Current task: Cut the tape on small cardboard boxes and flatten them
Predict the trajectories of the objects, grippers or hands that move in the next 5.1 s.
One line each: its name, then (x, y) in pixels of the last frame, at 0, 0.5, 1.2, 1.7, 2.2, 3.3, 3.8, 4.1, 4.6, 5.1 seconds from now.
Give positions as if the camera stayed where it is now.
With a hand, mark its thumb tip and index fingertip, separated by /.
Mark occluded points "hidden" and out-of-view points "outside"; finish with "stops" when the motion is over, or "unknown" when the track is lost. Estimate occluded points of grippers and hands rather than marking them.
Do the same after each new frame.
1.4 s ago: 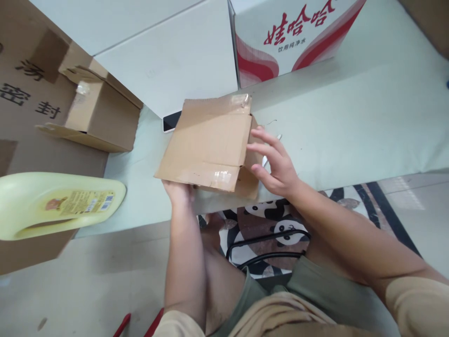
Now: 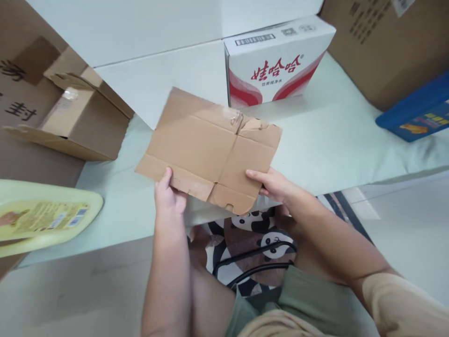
small brown cardboard box: (210, 152) (432, 67) (329, 29) (320, 76) stops
small taped cardboard box: (83, 124) (83, 124) (83, 124) (83, 124) (98, 133) (205, 189) (198, 206) (209, 210) (215, 212) (226, 201)
left hand: (171, 167)/(167, 164) (164, 171)/(174, 175) (169, 160)/(176, 168) (109, 197)/(124, 200) (51, 223)/(70, 223) (132, 173)/(128, 161) (136, 189)/(139, 196) (141, 186)/(150, 189) (139, 188)/(148, 191) (150, 187)/(158, 179)
right hand: (242, 174)/(244, 175) (372, 136)/(378, 146) (317, 89)/(323, 79) (228, 123)/(222, 117) (67, 172)/(55, 166) (236, 212)/(223, 214) (219, 158)/(209, 157) (180, 141)/(176, 135) (182, 141)/(181, 138) (184, 146)/(183, 138)

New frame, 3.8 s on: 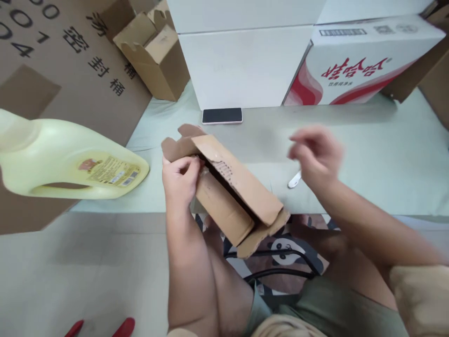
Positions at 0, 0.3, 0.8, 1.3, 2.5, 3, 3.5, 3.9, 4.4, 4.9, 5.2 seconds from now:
small taped cardboard box: (228, 192) (240, 197) (246, 202) (259, 193) (251, 174) (230, 174) (231, 119) (256, 145) (246, 146) (250, 144) (251, 145)
white utility knife: (295, 179) (295, 179) (295, 179) (295, 179) (295, 179) (295, 179) (295, 179) (295, 179) (305, 166) (358, 161) (360, 157)
left hand: (199, 159)/(201, 166) (205, 157)/(211, 162) (203, 159)/(210, 164) (214, 160)/(218, 155) (249, 152)/(234, 132) (208, 149)/(212, 143) (223, 151)/(236, 157) (236, 154)/(225, 138) (263, 161)/(263, 160) (270, 161)/(268, 158) (266, 162)/(267, 157)
right hand: (288, 146)/(276, 144) (227, 124)/(223, 117) (228, 124)/(226, 121) (241, 129)/(238, 121) (311, 190)/(314, 158) (309, 173)/(286, 167) (301, 199)/(288, 171) (301, 190)/(288, 184) (292, 173)/(292, 174) (393, 164)/(359, 160) (401, 166)/(360, 159)

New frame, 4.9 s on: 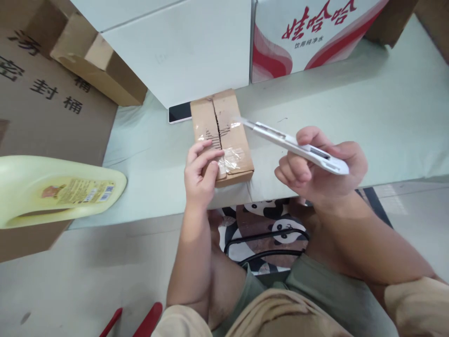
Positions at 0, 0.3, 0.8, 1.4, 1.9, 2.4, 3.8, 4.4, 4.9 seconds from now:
small taped cardboard box: (222, 137) (222, 138) (222, 136) (224, 135) (224, 135) (224, 133) (211, 132) (217, 134) (246, 127)
white utility knife: (298, 148) (300, 142) (265, 178) (258, 187) (263, 192) hidden hidden hidden (266, 165)
left hand: (217, 160)/(223, 155) (215, 161)/(221, 154) (219, 160)/(210, 145) (228, 165)/(224, 158) (228, 164)/(225, 157) (224, 163)/(221, 153) (192, 161)/(182, 150) (200, 160)/(193, 152) (227, 169)/(222, 147)
right hand: (323, 149)/(296, 147) (331, 150)/(298, 145) (256, 189)/(259, 193) (255, 188)/(241, 179) (257, 194)/(243, 185) unknown

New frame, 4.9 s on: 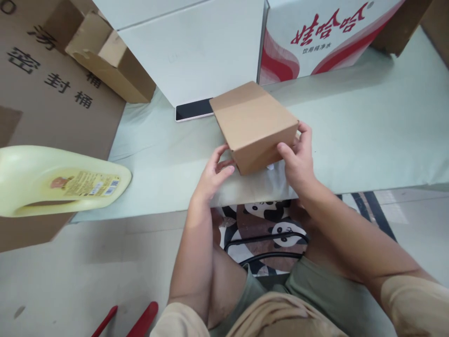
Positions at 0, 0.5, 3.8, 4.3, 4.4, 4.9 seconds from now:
small taped cardboard box: (254, 126) (282, 117) (221, 151) (247, 134) (247, 135) (238, 142)
left hand: (233, 167)/(229, 146) (209, 137)/(207, 131) (181, 155)/(195, 156) (225, 163)/(216, 145) (223, 163)/(212, 145) (225, 161)/(206, 143)
right hand: (278, 146)/(289, 125) (305, 136)/(318, 115) (251, 168)/(251, 148) (275, 148)/(266, 136) (281, 144)/(267, 140) (272, 148)/(260, 145)

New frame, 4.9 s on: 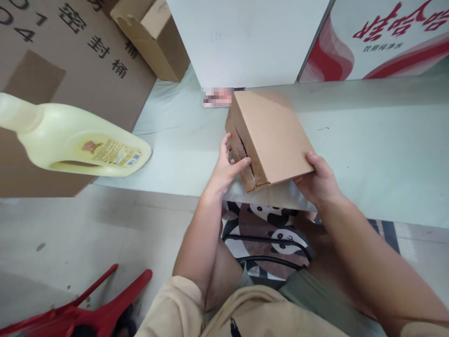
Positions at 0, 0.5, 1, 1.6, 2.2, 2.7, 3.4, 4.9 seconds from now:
small taped cardboard box: (267, 139) (261, 143) (267, 135) (212, 113) (190, 111) (186, 104) (176, 119) (267, 133)
white utility knife: hidden hidden hidden (291, 153) (264, 167) (246, 168) (284, 146) hidden
left hand: (250, 156)/(231, 133) (236, 165)/(223, 135) (236, 155)/(223, 134) (209, 140)/(182, 136) (205, 140)/(166, 141) (205, 144)/(158, 144) (170, 143)/(171, 131) (220, 146)/(227, 147)
right hand: (303, 152)/(287, 147) (294, 156)/(284, 145) (321, 147)/(297, 139) (293, 169)/(294, 171) (268, 178)/(265, 172) (254, 174)/(245, 169) (291, 161)/(286, 150) (298, 161)/(325, 129)

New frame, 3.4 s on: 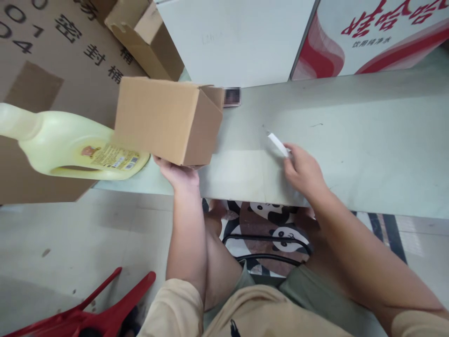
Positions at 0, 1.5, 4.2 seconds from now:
small taped cardboard box: (170, 122) (260, 132) (279, 182)
left hand: (165, 145)/(167, 133) (214, 146)/(222, 147) (230, 156)/(231, 151)
right hand: (285, 158)/(281, 148) (291, 158)/(317, 126) (309, 146)/(316, 160)

